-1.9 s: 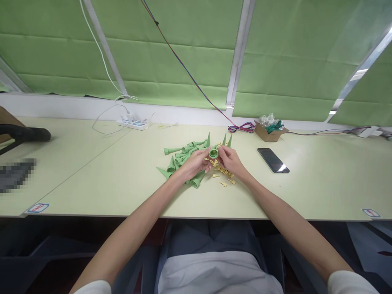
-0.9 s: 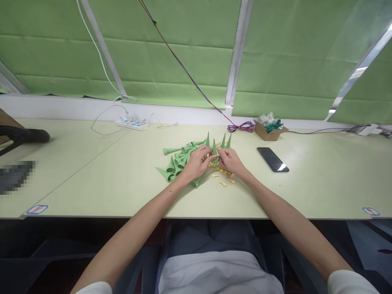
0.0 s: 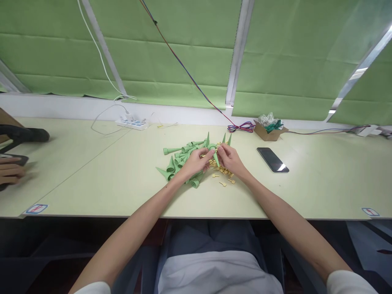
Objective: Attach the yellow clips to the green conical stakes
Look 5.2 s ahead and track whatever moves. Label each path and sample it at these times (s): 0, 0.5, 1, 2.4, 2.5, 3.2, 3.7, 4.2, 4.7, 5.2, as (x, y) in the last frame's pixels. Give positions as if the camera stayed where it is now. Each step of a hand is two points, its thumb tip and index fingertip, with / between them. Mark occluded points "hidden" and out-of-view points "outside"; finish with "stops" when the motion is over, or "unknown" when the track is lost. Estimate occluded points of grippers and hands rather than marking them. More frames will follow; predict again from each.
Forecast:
left hand: (217, 151)/(211, 160) (219, 157)/(212, 156) (217, 158)/(214, 153) (217, 155)/(211, 159) (216, 155)/(211, 159) (215, 155)/(214, 149) (217, 148)/(214, 158) (218, 154)/(212, 160) (218, 158)/(212, 160) (215, 157)/(217, 153)
right hand: (218, 147)/(220, 157) (219, 145)/(224, 160) (217, 145)/(225, 161) (216, 148)/(224, 161) (216, 148)/(225, 162) (219, 143)/(223, 158) (219, 145)/(221, 157) (220, 146)/(223, 159) (219, 145)/(228, 159) (219, 144)/(227, 159)

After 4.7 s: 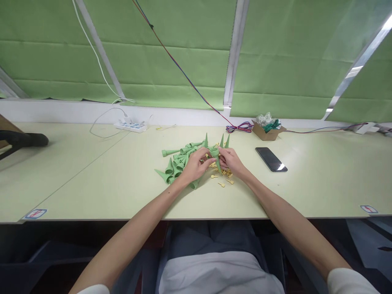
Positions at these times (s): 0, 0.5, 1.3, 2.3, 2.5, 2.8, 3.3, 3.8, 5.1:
green conical stake: (216, 158) (214, 152) (210, 156) (214, 153) (213, 152) (209, 149) (208, 154) (207, 156) (208, 158)
left hand: (216, 159)/(210, 161) (213, 158)/(215, 154) (211, 150)/(213, 156) (214, 157)/(211, 161) (214, 155)/(213, 157) (211, 151)/(212, 154) (212, 149)/(211, 157) (212, 149)/(215, 155) (212, 153)/(217, 157)
right hand: (216, 146)/(227, 160) (217, 145)/(225, 159) (214, 151)/(218, 161) (212, 152)/(224, 161) (212, 148)/(224, 161) (211, 148)/(219, 157) (210, 153)/(218, 160) (210, 154)/(219, 161) (211, 161)/(214, 164)

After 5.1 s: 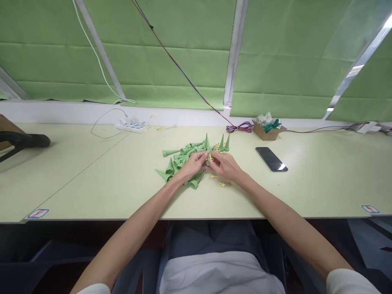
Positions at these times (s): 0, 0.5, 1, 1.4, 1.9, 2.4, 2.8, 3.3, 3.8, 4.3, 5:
green conical stake: (208, 158) (208, 157) (208, 156) (204, 161) (206, 170) (205, 174) stops
small yellow clip: (210, 158) (210, 156) (210, 158) (209, 158) (210, 170) (212, 183) (212, 183) (213, 171) (213, 161) (214, 152) (212, 154)
left hand: (212, 153)/(217, 157) (213, 152)/(217, 158) (210, 148)/(216, 157) (211, 150)/(210, 155) (211, 160)/(209, 157) (209, 167)/(210, 165) (209, 160)/(209, 161) (203, 153)/(204, 154) (203, 154)/(204, 155) (205, 154)/(206, 155) (212, 156)/(213, 158)
right hand: (211, 161)/(214, 164) (208, 159)/(216, 163) (207, 159)/(216, 164) (207, 159)/(218, 164) (216, 148)/(222, 159) (215, 149)/(223, 159) (215, 150)/(220, 158) (205, 193)/(207, 188) (206, 193)/(207, 194) (213, 151)/(215, 153) (212, 151)/(216, 154)

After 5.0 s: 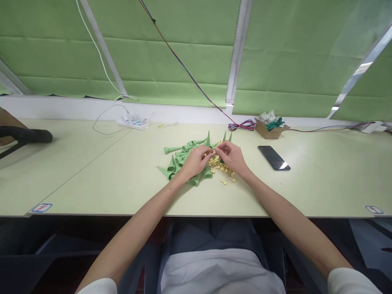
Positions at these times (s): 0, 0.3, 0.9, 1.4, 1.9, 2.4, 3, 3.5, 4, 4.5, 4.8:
small yellow clip: (214, 151) (215, 152) (217, 148) (219, 145) (219, 145) (218, 145) (217, 146) (220, 145) (216, 148) stops
left hand: (214, 153)/(215, 156) (213, 152)/(215, 154) (211, 150)/(211, 153) (213, 154)/(213, 156) (220, 169)/(213, 169) (219, 174)/(213, 170) (218, 177)/(211, 171) (220, 165)/(214, 157) (217, 158)/(213, 151) stops

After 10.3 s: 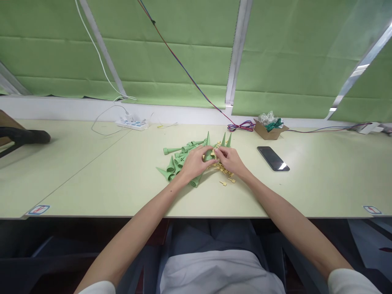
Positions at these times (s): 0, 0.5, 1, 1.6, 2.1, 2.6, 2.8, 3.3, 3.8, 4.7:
left hand: (218, 160)/(215, 150) (216, 159)/(213, 149) (217, 160)/(214, 151) (216, 159)/(212, 150) (217, 160)/(213, 152) (217, 159)/(214, 151) (216, 160)/(214, 151) (217, 160)/(214, 150) (221, 169)/(223, 159) (218, 164)/(219, 166)
right hand: (215, 149)/(221, 159) (213, 151)/(215, 156) (215, 151)/(220, 159) (213, 151)/(216, 157) (215, 152)/(216, 158) (215, 150)/(221, 159) (215, 150)/(222, 159) (214, 149)/(222, 159) (219, 143)/(219, 151) (219, 127)/(218, 130)

